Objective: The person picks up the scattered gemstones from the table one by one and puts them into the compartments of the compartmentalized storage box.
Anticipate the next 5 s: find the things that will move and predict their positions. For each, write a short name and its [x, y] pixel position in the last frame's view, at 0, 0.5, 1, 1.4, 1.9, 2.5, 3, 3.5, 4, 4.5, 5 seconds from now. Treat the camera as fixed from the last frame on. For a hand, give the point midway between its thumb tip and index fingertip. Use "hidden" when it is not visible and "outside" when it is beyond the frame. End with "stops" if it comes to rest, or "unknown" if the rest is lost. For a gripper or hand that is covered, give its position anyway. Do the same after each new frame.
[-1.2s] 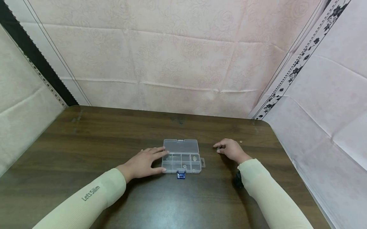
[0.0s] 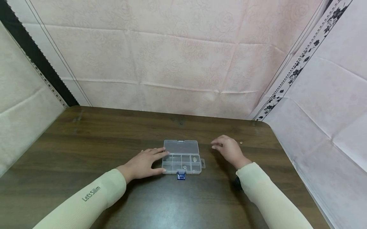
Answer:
right hand: [210, 146] [204, 147] [197, 152] [190, 156] [182, 161] [175, 166] [172, 167] [173, 161] [185, 154] [200, 144] [212, 139]

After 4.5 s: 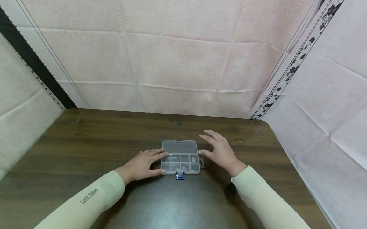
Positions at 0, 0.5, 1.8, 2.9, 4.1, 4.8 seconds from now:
tiny pale gemstone: [240, 141] [240, 141] [240, 141] [240, 141] [238, 142] [231, 135]
right hand: [198, 144] [210, 138] [234, 137] [238, 141] [237, 142] [230, 135]

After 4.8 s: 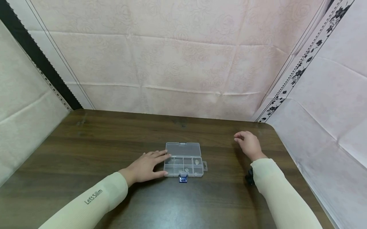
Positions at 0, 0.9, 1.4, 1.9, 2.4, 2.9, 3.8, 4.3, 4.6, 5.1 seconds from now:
tiny pale gemstone: [235, 138] [219, 136] [213, 139] [204, 143] [195, 149] [187, 154] hidden hidden hidden hidden
right hand: [234, 138] [218, 137] [212, 140] [204, 145] [194, 151] [185, 156] [170, 167] [168, 170] stops

